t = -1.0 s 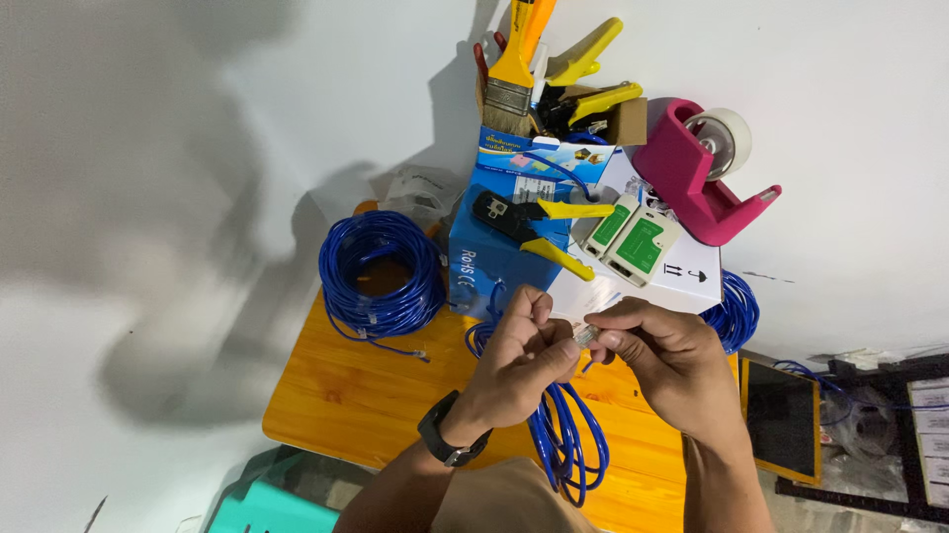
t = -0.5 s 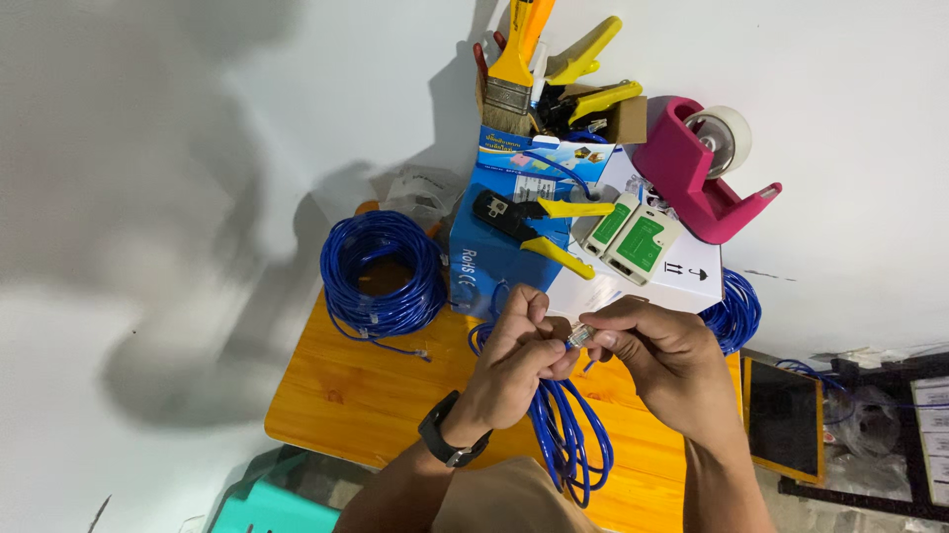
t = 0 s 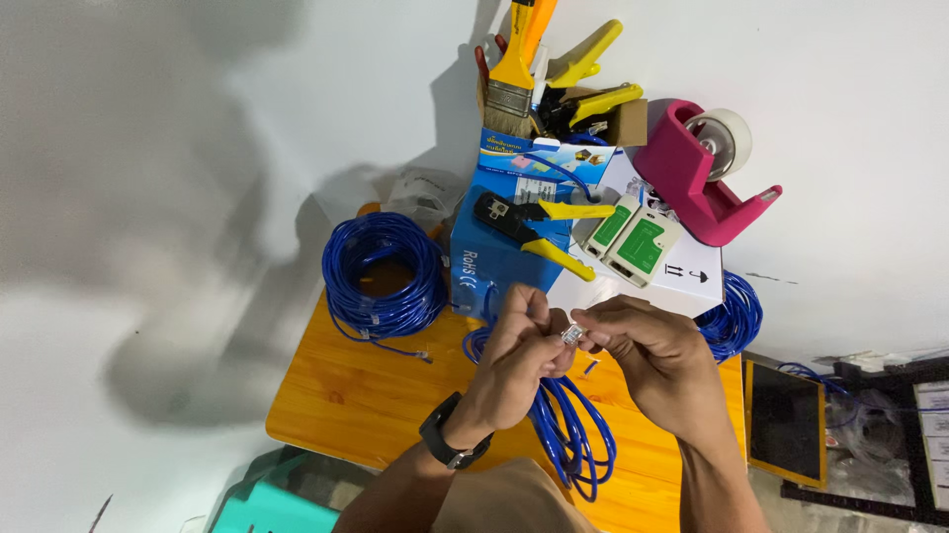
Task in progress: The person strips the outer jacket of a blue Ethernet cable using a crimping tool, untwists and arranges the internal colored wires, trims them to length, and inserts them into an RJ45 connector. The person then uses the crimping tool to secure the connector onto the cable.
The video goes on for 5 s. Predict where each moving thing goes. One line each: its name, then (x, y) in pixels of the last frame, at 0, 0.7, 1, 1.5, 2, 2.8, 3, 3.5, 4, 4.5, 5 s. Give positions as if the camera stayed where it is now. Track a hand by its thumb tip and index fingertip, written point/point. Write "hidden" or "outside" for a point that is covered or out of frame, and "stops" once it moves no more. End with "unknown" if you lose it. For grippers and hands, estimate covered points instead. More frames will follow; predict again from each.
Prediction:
clear RJ45 connector: (572, 335) (568, 306) (550, 287) (560, 302) (579, 333) (600, 343) (600, 343) (603, 348) (599, 343) (595, 334) (594, 330)
loosely coiled blue Ethernet cable: (569, 423) (574, 405) (569, 387) (571, 393) (588, 392) (592, 396) (596, 398) (594, 403) (591, 401) (587, 398) (583, 397)
left hand: (555, 338)/(543, 323) (550, 292)/(560, 310) (533, 285)/(547, 288) (547, 301)/(566, 293) (563, 334)/(577, 321) (589, 348)/(601, 335) (586, 344)/(601, 330) (589, 350)/(601, 335) (582, 344)/(594, 332) (582, 338)/(602, 306) (579, 336)/(597, 318)
right hand: (595, 334)/(577, 318) (561, 362)/(560, 313) (570, 346)/(594, 331) (577, 357)/(574, 345) (584, 361)/(572, 365) (601, 364)/(588, 370) (604, 370)/(595, 367) (604, 378)/(590, 371) (602, 372)/(586, 367) (599, 367)/(584, 364) (602, 372)/(579, 351)

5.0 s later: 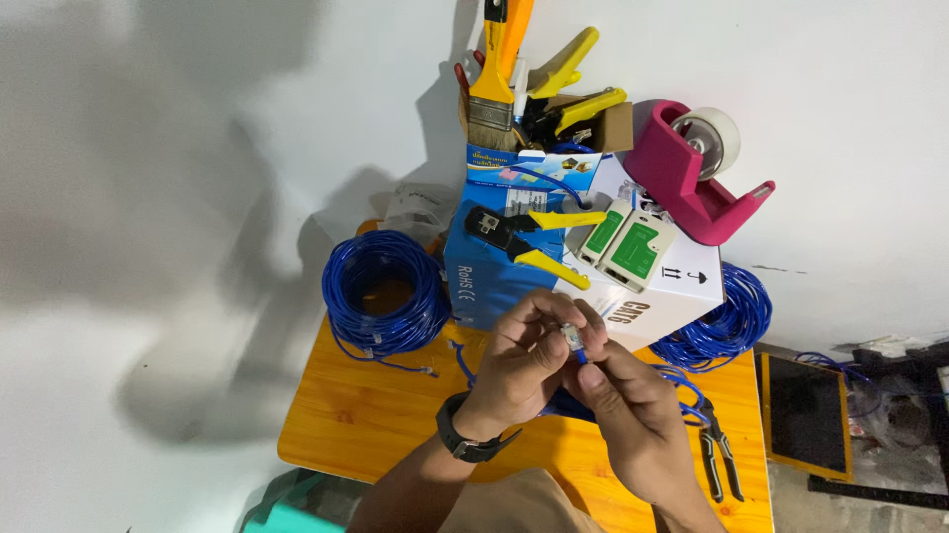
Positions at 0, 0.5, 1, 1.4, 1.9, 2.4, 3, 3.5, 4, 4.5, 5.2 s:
clear RJ45 connector: (572, 338) (585, 373) (569, 341) (584, 356) hidden hidden hidden hidden (640, 325) (653, 379) (558, 360)
loosely coiled blue Ethernet cable: (571, 404) (626, 344) (706, 369) (731, 384) (698, 352) (686, 344) (615, 396) (611, 397) (675, 318) (606, 343) (496, 441)
left hand: (557, 345)/(577, 326) (581, 375)/(591, 362) (551, 348)/(553, 337) (550, 365)/(588, 344) (572, 383)/(592, 368) (579, 359)/(585, 341) (574, 370)/(590, 357) (591, 378)/(598, 370) (663, 366)/(651, 307) (637, 379)/(672, 358) (545, 370)/(561, 334)
right hand: (589, 378)/(566, 358) (582, 370)/(566, 362) (591, 364)/(582, 345) (630, 390)/(610, 361) (635, 391)/(617, 369) (618, 363)/(606, 347) (632, 372)/(618, 368) (633, 379)/(618, 373) (655, 336)/(638, 333) (636, 368)/(621, 338) (569, 369)/(550, 359)

